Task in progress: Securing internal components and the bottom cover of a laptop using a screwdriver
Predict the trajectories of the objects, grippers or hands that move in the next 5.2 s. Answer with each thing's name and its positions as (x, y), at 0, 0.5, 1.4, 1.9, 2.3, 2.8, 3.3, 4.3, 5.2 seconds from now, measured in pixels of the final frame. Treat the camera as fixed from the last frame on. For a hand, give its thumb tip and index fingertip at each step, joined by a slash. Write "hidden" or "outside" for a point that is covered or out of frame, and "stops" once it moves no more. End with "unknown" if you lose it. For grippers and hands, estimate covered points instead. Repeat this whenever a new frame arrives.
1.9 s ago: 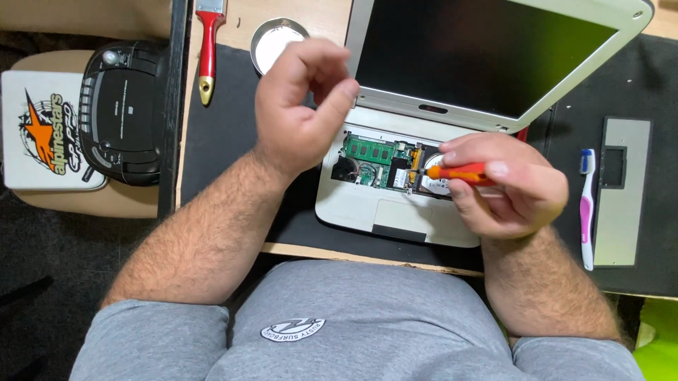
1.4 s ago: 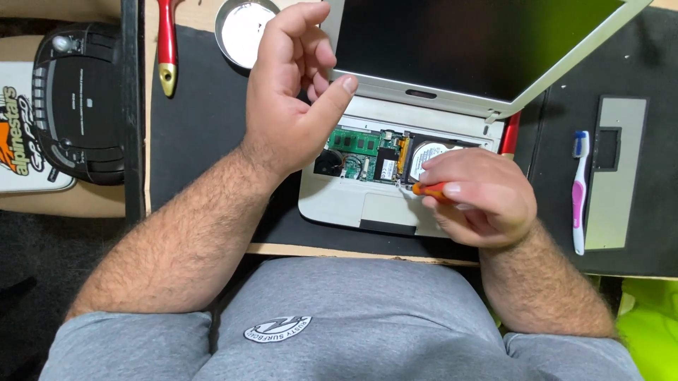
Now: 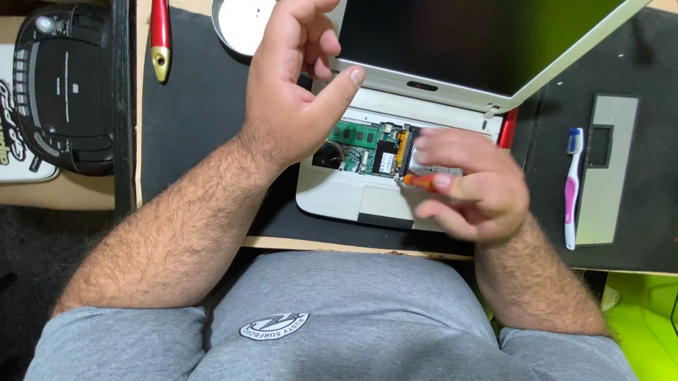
orange screwdriver: (424, 182) (422, 182) (422, 188) (423, 184) (421, 184) (420, 183) (433, 172) (406, 164) (406, 162)
left hand: (353, 69)/(338, 3) (354, 71)/(339, 4) (361, 86)/(370, 68) (360, 90)/(372, 74) (361, 90)/(374, 75) (363, 94)/(376, 82) outside (262, 25)/(255, 15) (263, 20)/(262, 22)
right hand: (416, 212)/(435, 184) (412, 203)/(435, 185) (411, 199)/(413, 196) (412, 194)/(430, 191) (408, 200)/(424, 186) (414, 192)/(421, 189) (433, 179)/(453, 168) (400, 168)/(419, 162) (400, 167)/(420, 157)

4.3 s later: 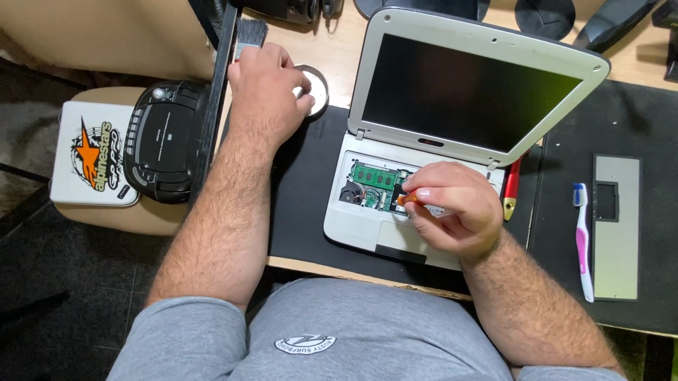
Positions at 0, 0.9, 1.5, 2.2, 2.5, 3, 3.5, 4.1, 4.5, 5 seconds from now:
orange screwdriver: (409, 198) (409, 197) (408, 197) (413, 193) (432, 188) (441, 185) (442, 185) (437, 185) (436, 185) (433, 180)
left hand: (309, 98)/(305, 92) (310, 95)/(309, 97) (312, 97)/(312, 95) (302, 89)/(305, 84) (359, 150)/(359, 146) (387, 164)/(382, 156) (389, 169)/(384, 159) (388, 173)/(387, 166) (387, 175)/(393, 173) (383, 169)/(389, 168)
right hand: (406, 202)/(417, 195) (406, 202)/(418, 192) (403, 201)/(416, 190) (412, 201)/(424, 188) (438, 201)/(456, 190) (447, 208)/(480, 202) (445, 208)/(476, 201) (436, 203)/(467, 193) (432, 199)/(465, 190) (435, 194)/(456, 179)

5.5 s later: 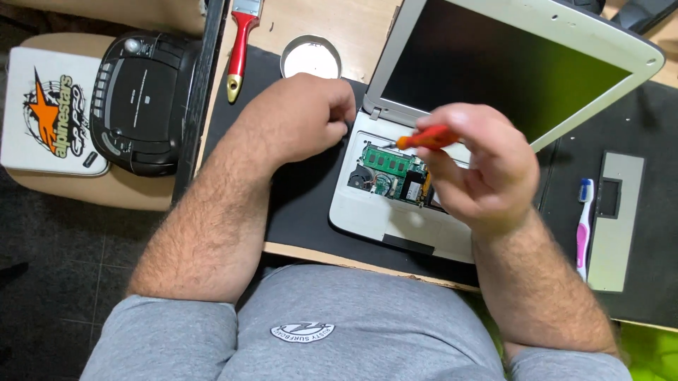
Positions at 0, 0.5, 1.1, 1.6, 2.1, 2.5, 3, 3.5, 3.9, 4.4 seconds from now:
orange screwdriver: (424, 139) (387, 127) (375, 131) (367, 133) (377, 129) (376, 131) (379, 128) (377, 131) (380, 138) (389, 136)
left hand: (334, 124)/(344, 124) (341, 139)/(352, 132) (342, 142)/(353, 131) (341, 139)/(354, 132) (339, 133)/(351, 124) (343, 139)/(349, 126) (345, 143)/(349, 127) (269, 30)/(278, 20) (313, 69)/(313, 65) (332, 82)/(327, 78)
right hand: (424, 147)/(449, 116) (390, 131)/(391, 110) (380, 136)/(376, 116) (363, 141)/(373, 139) (387, 132)/(387, 123) (368, 140)/(392, 140) (369, 134)/(387, 131) (371, 139)/(379, 134) (374, 144)/(380, 134) (384, 141)/(397, 136)

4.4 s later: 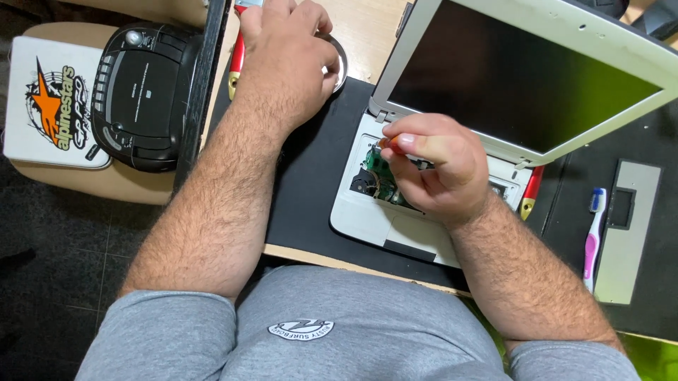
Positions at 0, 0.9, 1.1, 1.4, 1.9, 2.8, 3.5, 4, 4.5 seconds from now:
orange screwdriver: (393, 143) (525, 181) (516, 184) (515, 186) outside (567, 256) (559, 245) (579, 268) (579, 268)
small white laptop: (460, 135) (460, 135) (460, 135) (460, 135) (460, 135) (457, 144) (449, 183) (458, 159) (464, 140)
left hand: (336, 81)/(331, 76) (419, 141)/(421, 145) (415, 136)/(415, 138) (415, 142)/(419, 144) (315, 66)/(318, 65) outside (384, 89)/(394, 92) (425, 15)/(411, 2) (414, 34)/outside
right hand: (388, 147)/(401, 145) (515, 201)/(586, 198) (509, 205)/(575, 212) (508, 207)/(567, 216) outside (541, 260)/(536, 275) (535, 247)/(542, 241) (480, 279)/(487, 266) (463, 274)/(478, 244)

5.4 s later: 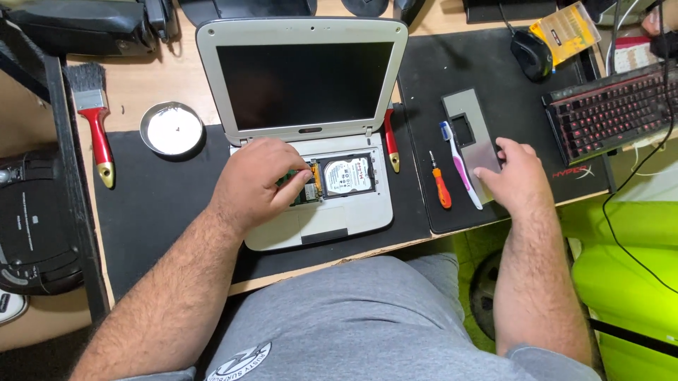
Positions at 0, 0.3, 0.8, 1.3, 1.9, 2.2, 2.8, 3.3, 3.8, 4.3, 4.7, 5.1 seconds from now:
gray metal cover plate with cutout: (475, 145) (477, 144) (495, 157) (352, 185) (312, 182) (316, 178) (307, 177) (306, 177) (308, 175) (318, 176) (311, 170) (311, 161)
left hand: (307, 169)/(304, 171) (303, 169)/(300, 170) (325, 201)/(320, 170) (299, 221)/(313, 175) (277, 214)/(286, 181) (262, 212)/(259, 172) (245, 211)/(235, 166) (242, 207)/(238, 170) (247, 206)/(235, 166) (298, 197)/(314, 182) (339, 202)/(339, 187) (338, 196)/(340, 182)
right hand: (476, 175)/(499, 143) (486, 160)/(499, 140) (450, 181)/(471, 163) (390, 194)/(406, 168) (377, 190)/(377, 171) (374, 192)/(370, 179) (369, 206)/(364, 189) (368, 208)/(361, 185) (355, 229)/(352, 184) (345, 226)/(355, 187) (344, 223)/(351, 187) (351, 224)/(356, 190)

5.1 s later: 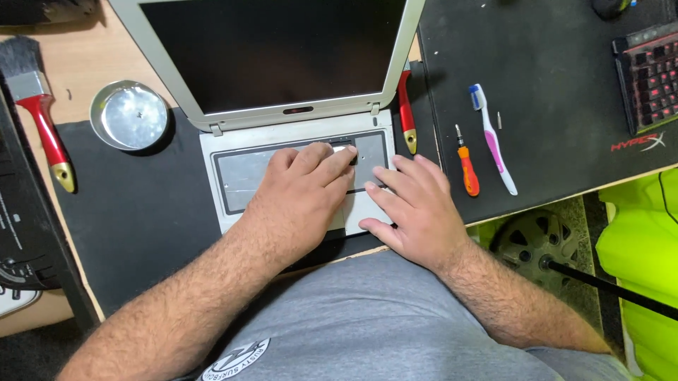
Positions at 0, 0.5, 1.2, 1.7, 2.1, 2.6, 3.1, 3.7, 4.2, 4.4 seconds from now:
gray metal cover plate with cutout: (301, 171) (303, 170) (310, 182) (314, 183) (305, 172) (311, 169) (337, 192) (316, 172) stops
left hand: (343, 193)/(345, 175) (341, 182)/(340, 167) (353, 194)/(335, 186) (276, 166)/(272, 168) (262, 164)/(258, 158) (273, 211)/(272, 140) (256, 213)/(295, 197) (221, 176)/(235, 160) (246, 210)/(223, 163) (235, 201)/(222, 163)
right hand: (360, 223)/(365, 184) (363, 225)/(366, 189) (391, 203)/(384, 195) (407, 162)/(418, 136) (379, 178)/(384, 138) (384, 192)/(402, 132) (423, 173)/(431, 150) (391, 177)/(390, 131) (385, 178)/(387, 140) (377, 178)/(377, 147)

